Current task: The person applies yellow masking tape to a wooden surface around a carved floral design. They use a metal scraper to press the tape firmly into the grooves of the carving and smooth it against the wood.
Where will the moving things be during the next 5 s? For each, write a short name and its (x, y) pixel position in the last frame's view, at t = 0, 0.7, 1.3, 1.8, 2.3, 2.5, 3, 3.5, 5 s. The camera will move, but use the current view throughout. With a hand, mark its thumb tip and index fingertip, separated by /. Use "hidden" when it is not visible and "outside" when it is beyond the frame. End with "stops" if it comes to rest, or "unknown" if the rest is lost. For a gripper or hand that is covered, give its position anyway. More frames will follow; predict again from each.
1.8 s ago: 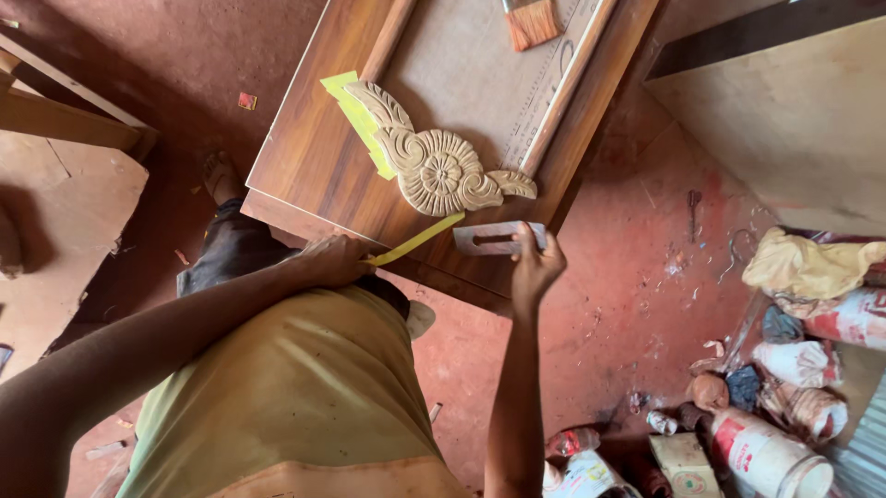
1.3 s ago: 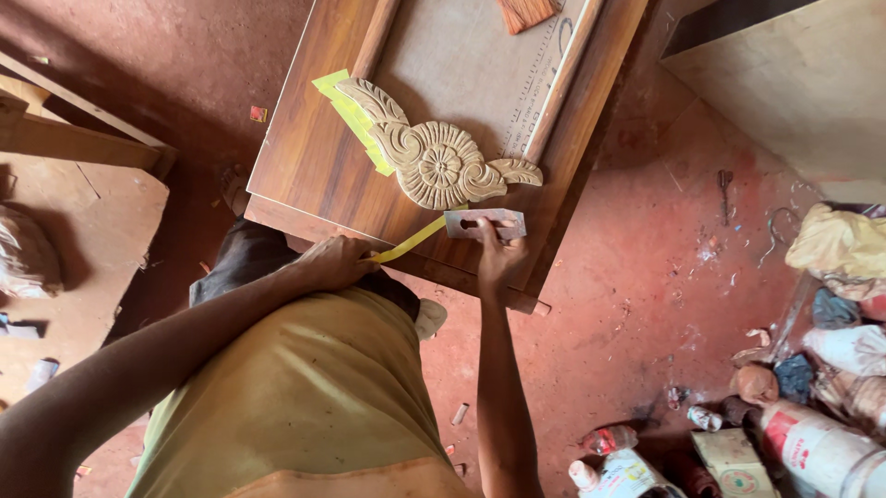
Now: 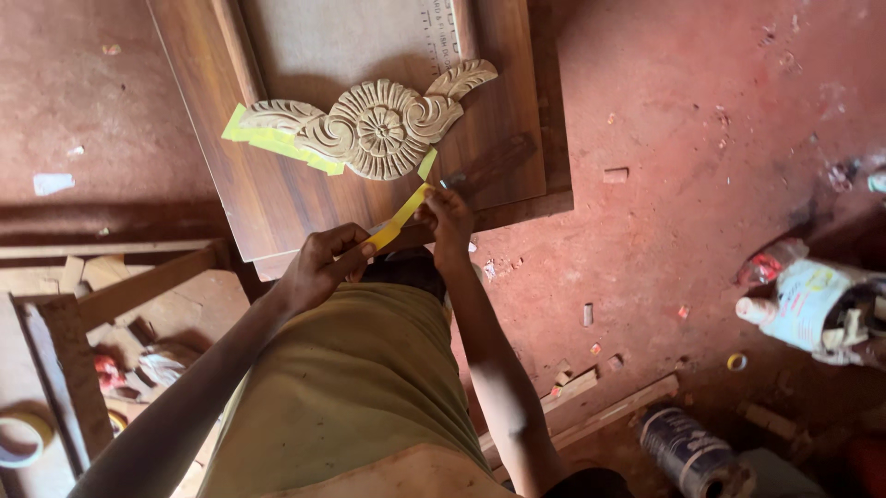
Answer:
roll of yellow masking tape: (377, 241) (344, 243) (351, 242) (351, 241) (340, 237) (345, 243) (339, 241) stops
left hand: (368, 249)/(365, 260) (331, 251)/(323, 264) (339, 250)/(332, 263) (339, 252)/(334, 262) (339, 246)/(336, 239) (347, 250)/(345, 243) (340, 247)/(340, 240) (342, 247)/(341, 244) (344, 241)/(342, 238)
right hand: (429, 194)/(425, 191) (439, 178)/(431, 173) (455, 187)/(447, 182) (439, 188)/(439, 179) (420, 169)/(440, 165) (420, 166)/(441, 166) (417, 164)/(433, 165) (420, 161)/(433, 165) (536, 160)/(550, 155)

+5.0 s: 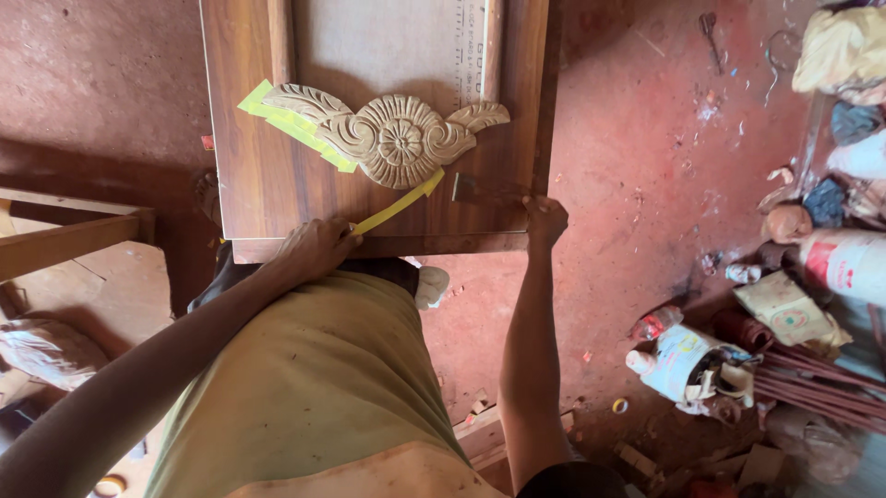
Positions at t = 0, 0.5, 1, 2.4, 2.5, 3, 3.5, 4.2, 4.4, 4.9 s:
roll of yellow masking tape: (352, 231) (352, 230) (350, 230) (383, 173) (375, 186) (329, 228) (319, 220) (286, 222) stops
slotted metal scraper blade: (494, 194) (481, 196) (455, 199) (488, 194) stops
left hand: (358, 237)/(351, 234) (358, 236)/(351, 234) (358, 238)/(350, 234) (375, 158)/(374, 182) (373, 188)/(366, 194) (316, 215)/(298, 225) (307, 233)/(303, 232) (291, 226)/(270, 225) stops
right hand: (526, 200)/(537, 198) (503, 188)/(519, 189) (445, 196)/(450, 194) (469, 195)/(469, 208) (470, 199)/(469, 217) (393, 206)/(390, 200) (421, 220)/(421, 220) (424, 193)/(428, 195) (421, 196)/(429, 193) (421, 193)/(438, 202)

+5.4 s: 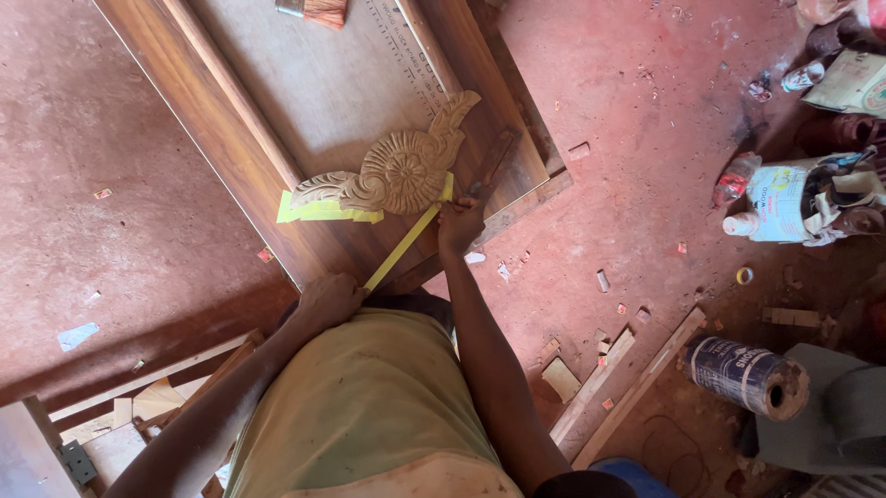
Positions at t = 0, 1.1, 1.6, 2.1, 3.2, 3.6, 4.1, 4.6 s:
roll of yellow masking tape: (363, 290) (365, 289) (368, 289) (368, 289) (425, 163) (429, 227) (381, 250) (350, 255)
slotted metal scraper blade: (493, 165) (493, 165) (493, 165) (491, 159) (485, 208) (499, 180) stops
left hand: (366, 291)/(351, 298) (367, 291)/(349, 298) (370, 288)/(354, 295) (370, 290)/(355, 295) (405, 153)/(412, 185) (419, 230)/(417, 243) (376, 241)/(374, 247) (352, 247)/(347, 251)
right hand: (442, 200)/(458, 200) (442, 200)/(451, 210) (487, 174)/(510, 184) (486, 156)/(487, 155) (471, 209)/(474, 206) (491, 203)/(490, 219) (452, 235)/(450, 231) (441, 220)/(445, 214)

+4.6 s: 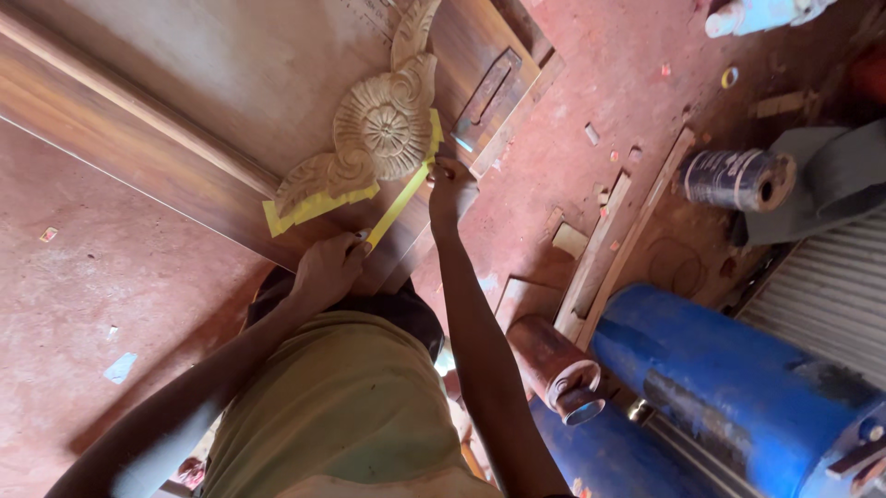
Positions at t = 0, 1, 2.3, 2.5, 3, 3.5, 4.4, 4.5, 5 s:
roll of yellow masking tape: (363, 245) (362, 251) (368, 245) (370, 244) (376, 248) (368, 248) (379, 225) (374, 249) (375, 250)
slotted metal scraper blade: (486, 98) (486, 98) (486, 98) (486, 98) (486, 112) (463, 167) (408, 237) (399, 248) (417, 238)
left hand: (367, 246)/(361, 248) (370, 251)/(359, 260) (374, 245)/(367, 241) (375, 247)/(367, 247) (378, 251)/(373, 248) (370, 250)/(367, 250) (373, 229)/(366, 245) (370, 253)/(362, 267) (380, 262)/(373, 271)
right hand: (436, 166)/(438, 158) (427, 164)/(452, 163) (456, 148)/(460, 168) (471, 108)/(501, 119) (483, 110)/(483, 108) (451, 169)/(463, 164) (402, 242)/(403, 234) (391, 250)/(389, 243) (423, 229)/(400, 220)

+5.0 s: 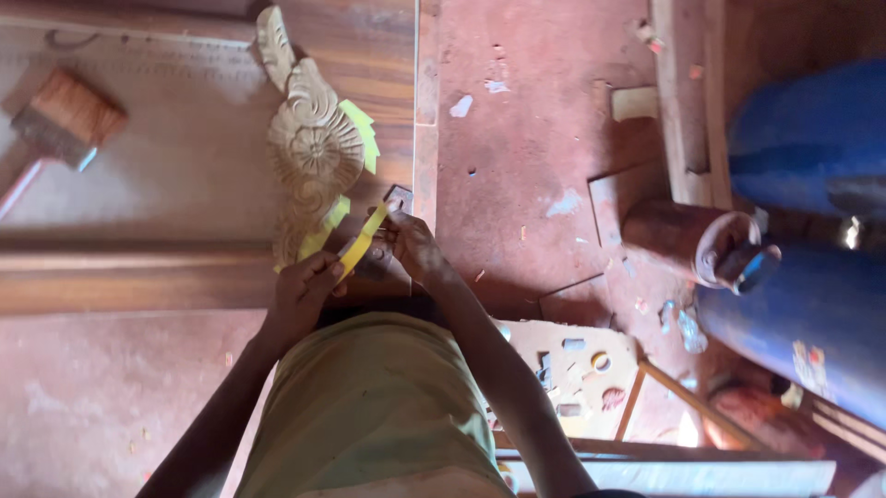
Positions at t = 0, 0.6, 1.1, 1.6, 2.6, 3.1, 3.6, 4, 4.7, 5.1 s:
roll of yellow masking tape: (350, 256) (323, 253) (337, 255) (341, 255) (343, 248) (341, 244) (344, 242) (345, 248) (326, 206) (297, 235)
slotted metal scraper blade: (389, 221) (365, 246) (365, 246) (365, 246) (365, 246) (365, 246) (389, 252) (354, 182) (364, 188) (362, 244)
left hand: (339, 268)/(345, 277) (310, 256)/(315, 271) (332, 253)/(332, 269) (338, 252)/(336, 272) (339, 245)/(336, 259) (339, 243)/(336, 257) (344, 243)/(340, 259) (343, 248)/(340, 264) (323, 203)/(335, 217) (283, 237)/(300, 244)
right hand: (394, 209)/(373, 214) (376, 182)/(378, 179) (376, 171)/(390, 158) (374, 164)/(390, 159) (364, 174)/(388, 161) (389, 185)/(433, 181) (412, 224)/(426, 218) (399, 157)/(407, 160) (382, 182)/(397, 178) (383, 237)/(394, 228)

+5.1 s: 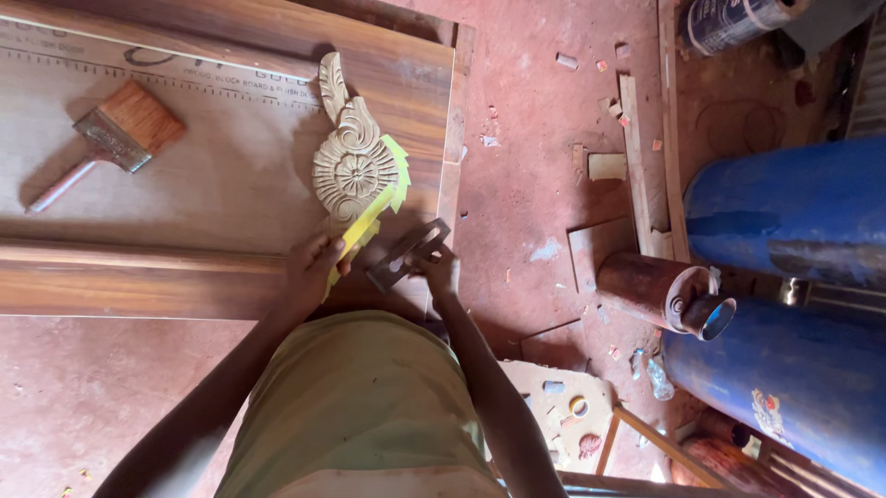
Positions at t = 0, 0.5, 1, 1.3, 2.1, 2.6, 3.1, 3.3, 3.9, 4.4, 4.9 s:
roll of yellow masking tape: (353, 241) (353, 263) (339, 270) (344, 264) (343, 258) (349, 253) stops
slotted metal scraper blade: (407, 255) (394, 257) (385, 264) (385, 264) (385, 264) (385, 264) (385, 264) (385, 264) (385, 264) (403, 257) (399, 202)
left hand: (342, 241)/(353, 250) (342, 264)/(344, 278) (334, 272)/(333, 280) (329, 269)/(328, 280) (345, 258)/(344, 266) (351, 255)/(348, 262) stops
right hand: (411, 256)/(420, 249) (399, 241)/(389, 244) (412, 216)/(411, 212) (384, 245)/(377, 252) (399, 209)/(412, 207) (394, 207)/(414, 209) (394, 207)/(411, 208) (401, 201)/(410, 213) (420, 206)/(429, 214) (447, 241)/(448, 246) (452, 198)/(458, 203)

